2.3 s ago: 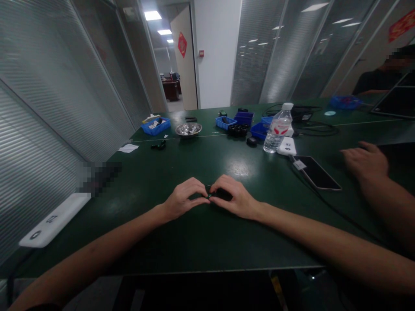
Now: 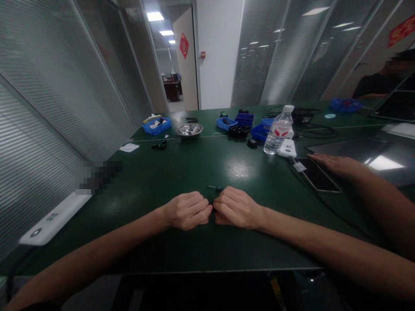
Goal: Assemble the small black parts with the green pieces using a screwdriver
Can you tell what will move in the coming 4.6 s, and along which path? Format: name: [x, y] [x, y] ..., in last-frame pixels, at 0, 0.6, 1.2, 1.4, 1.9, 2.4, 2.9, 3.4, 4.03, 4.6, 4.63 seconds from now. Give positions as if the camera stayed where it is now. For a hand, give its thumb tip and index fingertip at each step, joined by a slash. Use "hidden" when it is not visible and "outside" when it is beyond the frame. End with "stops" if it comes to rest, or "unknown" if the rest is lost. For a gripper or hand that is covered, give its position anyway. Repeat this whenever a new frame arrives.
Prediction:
left hand: [211, 216]/[212, 211] [201, 221]/[204, 222] [201, 223]/[202, 224] [201, 224]/[201, 226] [200, 210]/[200, 215] [203, 211]/[206, 203] [207, 210]/[209, 204] [208, 215]/[209, 204] [207, 209]/[209, 203] stops
right hand: [214, 214]/[215, 210] [221, 219]/[217, 222] [217, 222]/[218, 226] [220, 223]/[217, 225] [217, 212]/[215, 207] [218, 211]/[216, 205] [217, 215]/[215, 207] stops

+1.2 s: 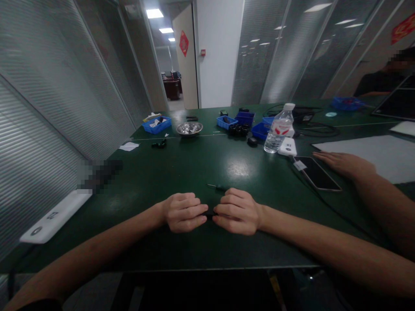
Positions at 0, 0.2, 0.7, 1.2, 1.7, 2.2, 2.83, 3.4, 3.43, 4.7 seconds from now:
small black plastic part: [210, 214] [210, 214] [210, 206] [210, 204] [209, 206] [209, 207] [209, 205] [209, 204] [209, 204] [205, 204]
left hand: [201, 221]/[202, 222] [200, 222]/[201, 224] [200, 209]/[199, 213] [203, 209]/[206, 201] [206, 209]/[209, 202] [208, 213]/[209, 202] [206, 208]/[208, 201] [208, 209]/[208, 202] [208, 208]/[208, 202] [193, 201]/[210, 204]
right hand: [216, 220]/[218, 224] [219, 221]/[217, 224] [217, 211]/[214, 205] [218, 209]/[215, 203] [217, 214]/[214, 205] [216, 210]/[210, 202] [217, 212]/[214, 202] [215, 213]/[211, 205] [216, 213]/[211, 204] [219, 191]/[219, 183]

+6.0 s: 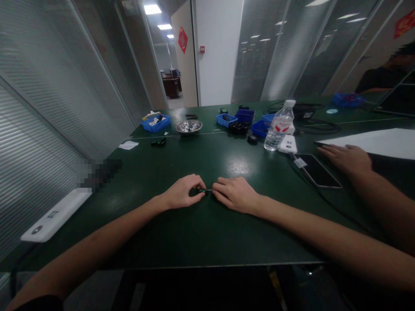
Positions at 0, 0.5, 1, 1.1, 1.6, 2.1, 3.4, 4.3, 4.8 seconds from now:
left hand: [204, 195]/[204, 192] [203, 196]/[203, 193] [203, 194]/[205, 192] [203, 194]/[205, 192] [204, 198]/[205, 194] [206, 198]/[208, 195] [200, 188]/[206, 182] [201, 199]/[206, 196] [200, 188]/[205, 182]

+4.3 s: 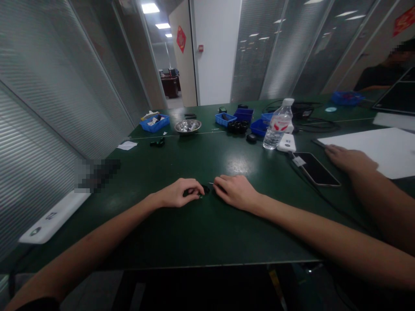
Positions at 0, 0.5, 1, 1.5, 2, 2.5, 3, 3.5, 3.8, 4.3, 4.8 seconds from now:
small black plastic part: [206, 189] [203, 188] [190, 169] [135, 158] stops
tiny green piece: [200, 196] [198, 196] [198, 196] [198, 196] [198, 196] [199, 195] [151, 148] hidden hidden hidden hidden
left hand: [199, 198]/[203, 196] [197, 188]/[203, 181] [189, 172]/[189, 168] [140, 156]/[133, 162] [184, 174]/[186, 170] [200, 199]/[201, 198] [152, 150]/[151, 146] [134, 153]/[132, 151] [137, 156]/[134, 155] [135, 157]/[134, 157] [133, 157]/[132, 158]

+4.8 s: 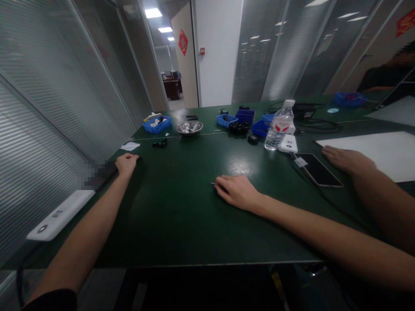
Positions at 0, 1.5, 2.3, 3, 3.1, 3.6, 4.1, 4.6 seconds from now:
left hand: [137, 157]/[136, 158] [142, 158]/[143, 158] stops

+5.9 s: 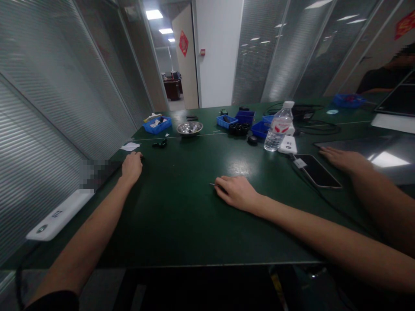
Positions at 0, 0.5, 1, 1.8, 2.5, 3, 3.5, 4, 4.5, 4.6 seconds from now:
small black plastic part: [143, 157] [155, 158] [211, 183] [212, 186] [210, 207] [212, 215] [211, 201] [207, 192] stops
left hand: [141, 160]/[143, 158] [154, 159]/[156, 157] [204, 192]/[211, 189] [208, 193]/[211, 184] [204, 213]/[209, 212] [202, 221]/[204, 227] [208, 209]/[209, 197] [204, 200]/[207, 189] stops
right hand: [216, 189]/[219, 188] [215, 190]/[214, 184] [214, 190]/[214, 184] [215, 192]/[213, 185] [217, 215]/[213, 214] [220, 221]/[220, 225] [216, 210]/[214, 200] [217, 202]/[211, 197] [218, 198]/[210, 193] [218, 197]/[210, 191]

